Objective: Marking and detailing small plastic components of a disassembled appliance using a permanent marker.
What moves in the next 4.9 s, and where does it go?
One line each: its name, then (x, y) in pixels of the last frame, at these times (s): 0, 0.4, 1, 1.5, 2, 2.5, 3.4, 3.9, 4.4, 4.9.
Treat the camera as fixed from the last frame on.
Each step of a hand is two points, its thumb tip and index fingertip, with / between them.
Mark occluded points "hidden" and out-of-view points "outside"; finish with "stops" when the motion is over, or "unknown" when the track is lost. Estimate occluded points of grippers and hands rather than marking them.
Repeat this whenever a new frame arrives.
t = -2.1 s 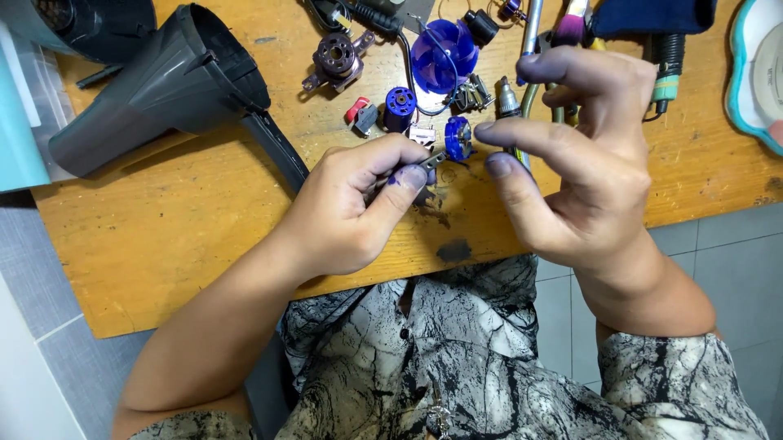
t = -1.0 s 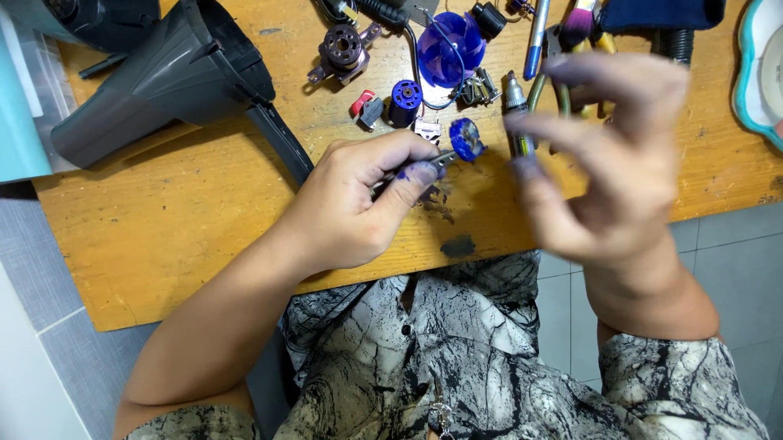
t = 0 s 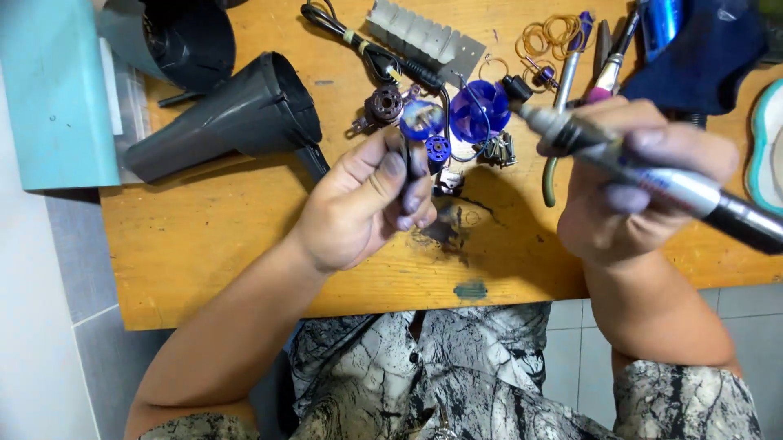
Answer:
black and silver permanent marker: (655, 177) (617, 205) (595, 241) (585, 234) (574, 237) (578, 237) (571, 240) (575, 236) (570, 243) (566, 242)
small round blue motor end cap: (422, 120) (426, 137) (455, 153) stops
metal tweezers: (407, 171) (400, 170) (429, 184) (428, 176) (428, 174) (431, 174) stops
left hand: (404, 162)/(415, 174) (402, 173)/(407, 187) (425, 185)/(437, 200) (425, 179)/(431, 198) (427, 179)/(433, 198) (430, 182)/(436, 199) (432, 181)/(439, 200) (429, 179)/(442, 197) (432, 187)/(447, 188) (433, 187)/(448, 195)
right hand: (632, 190)/(649, 145) (608, 230)/(594, 174) (535, 246)/(561, 203) (523, 226)/(551, 195) (511, 226)/(542, 194) (519, 223)/(550, 195) (510, 226)/(540, 195) (516, 221)/(544, 196) (510, 231)/(546, 199) (508, 227)/(545, 201)

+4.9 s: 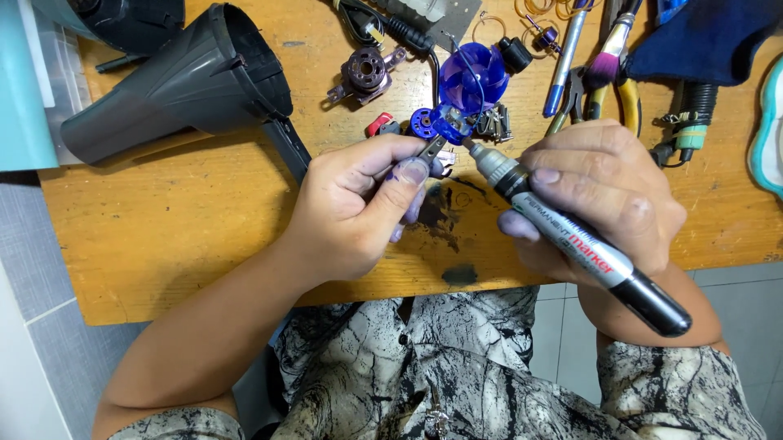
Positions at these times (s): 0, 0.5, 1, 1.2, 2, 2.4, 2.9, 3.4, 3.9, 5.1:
black and silver permanent marker: (577, 240) (566, 239) (573, 241) (581, 243) (577, 244) (578, 246) (575, 242) (592, 242) (602, 246) (554, 237)
metal tweezers: (425, 155) (420, 156) (429, 160) (428, 161) (426, 161) (432, 166) (439, 163) (447, 163) (447, 166) (441, 159)
left hand: (421, 168)/(438, 177) (416, 165)/(429, 186) (427, 174)/(438, 180) (428, 176)/(436, 165) (424, 176)/(431, 158) (425, 179)/(434, 158) (416, 171)/(434, 157) (430, 172)/(435, 151) (421, 178)/(439, 157) (425, 171)/(429, 150)
right hand: (506, 215)/(549, 185) (497, 217)/(532, 187) (508, 217)/(550, 193) (509, 220)/(557, 186) (511, 214)/(563, 187) (506, 223)/(551, 193) (506, 213)/(547, 188) (516, 211)/(551, 184) (525, 212)/(555, 185) (485, 215)/(510, 179)

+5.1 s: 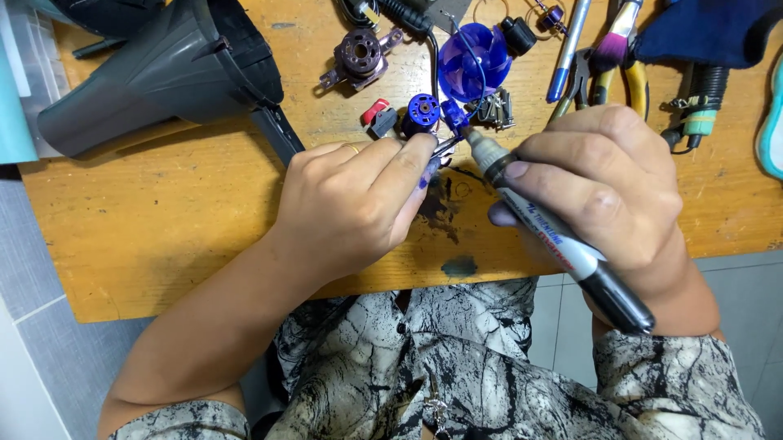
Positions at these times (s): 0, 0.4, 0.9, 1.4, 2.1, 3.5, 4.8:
black and silver permanent marker: (558, 231) (551, 233) (550, 233) (550, 239) (555, 237) (623, 239) (564, 103)
small round blue motor end cap: (454, 116) (452, 116) (451, 118) (448, 116) (432, 99) (463, 119) (498, 117)
metal tweezers: (440, 149) (437, 145) (426, 152) (424, 139) (399, 115) (443, 146) (453, 146)
left hand: (424, 161)/(427, 139) (416, 159)/(426, 140) (425, 168)/(433, 140) (418, 151)/(431, 159) (386, 127)/(410, 151) (407, 155)/(431, 137) (448, 152)/(457, 123)
right hand: (486, 207)/(512, 170) (481, 207)/(504, 170) (501, 199)/(501, 173) (500, 204)/(509, 182) (503, 207)/(514, 182) (545, 215)/(585, 178) (470, 136)/(531, 76)

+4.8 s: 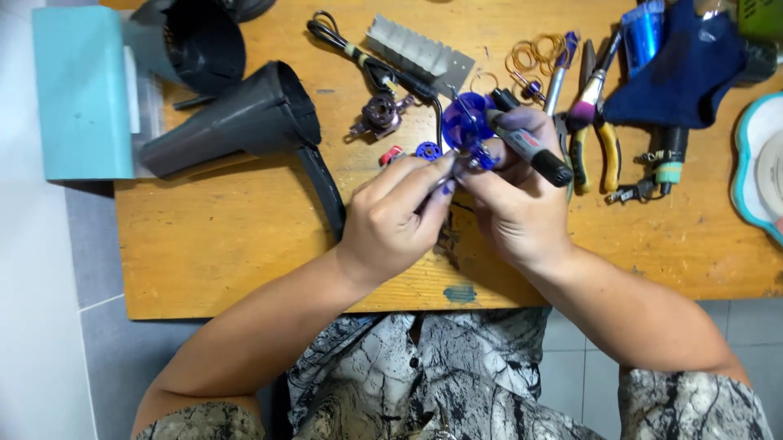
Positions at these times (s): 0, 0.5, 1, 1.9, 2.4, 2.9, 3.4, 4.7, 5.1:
black and silver permanent marker: (531, 147) (531, 146) (566, 121) (605, 177) (560, 198) (563, 222) (542, 229) (534, 226) (535, 228)
small round blue motor end cap: (481, 155) (471, 163) (408, 111) (427, 136) (426, 139) (429, 151) stops
metal tweezers: (447, 176) (438, 174) (391, 135) (414, 154) (416, 159) (416, 166) (423, 182) stops
left hand: (443, 181)/(449, 159) (439, 185)/(454, 185) (391, 144)/(394, 169) (416, 163)/(431, 175) (413, 165)/(428, 179) (418, 175)/(433, 186) (416, 181)/(430, 183) (418, 175)/(425, 192) (418, 178)/(428, 196)
right hand: (461, 170)/(506, 127) (461, 179)/(503, 134) (506, 139)/(542, 100) (581, 187)/(588, 125) (526, 199)/(537, 144) (524, 230)/(531, 185) (502, 228)/(519, 196) (494, 223)/(503, 188) (498, 226)/(511, 190)

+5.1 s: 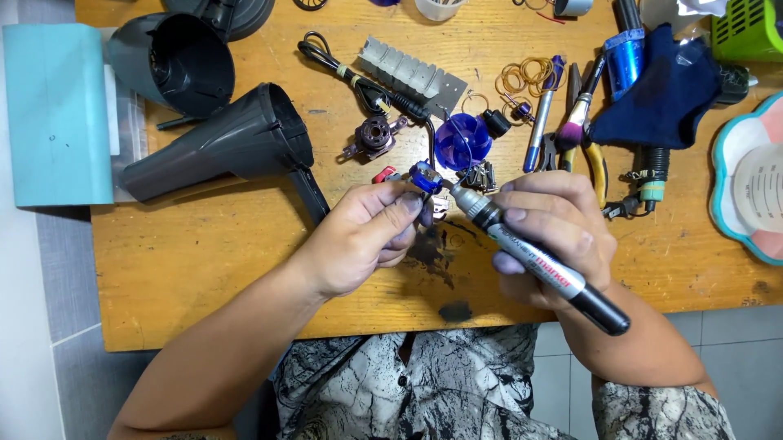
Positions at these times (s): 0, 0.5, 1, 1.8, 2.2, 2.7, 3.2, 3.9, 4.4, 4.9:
metal tweezers: (422, 203) (422, 201) (421, 192) stops
left hand: (414, 203)/(425, 221) (415, 204)/(431, 211) (423, 202)/(432, 219) (417, 196)/(434, 217) (418, 196)/(435, 214) (417, 197)/(439, 209) (416, 195)/(435, 209) (418, 196)/(439, 212) (416, 194)/(440, 211) (412, 191)/(437, 205)
right hand: (500, 257)/(511, 220) (493, 263)/(505, 222) (494, 260)/(507, 223) (496, 269)/(515, 220) (489, 277)/(504, 223) (479, 277)/(491, 227) (485, 269)/(501, 218) (482, 268)/(498, 218) (481, 265)/(498, 217) (488, 266)/(506, 213)

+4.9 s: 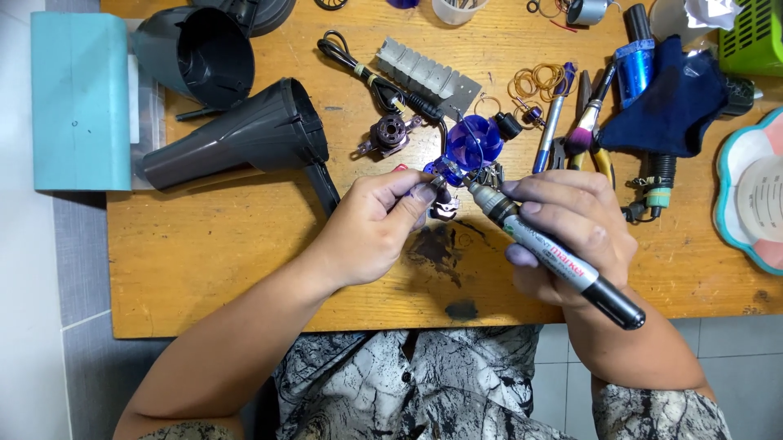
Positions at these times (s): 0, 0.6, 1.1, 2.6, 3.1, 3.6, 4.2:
black and silver permanent marker: (555, 254) (563, 253) (550, 254) (535, 260) (518, 261) (524, 267) (536, 269)
left hand: (428, 188)/(451, 202) (428, 191)/(451, 207) (427, 189)/(448, 206) (415, 180)/(435, 203) (418, 178)/(438, 206) stops
right hand: (504, 261)/(522, 210) (514, 262)/(533, 212) (500, 255)/(520, 213) (487, 262)/(505, 218) (477, 263)/(491, 224) (480, 267)/(492, 227) (490, 273)/(506, 230)

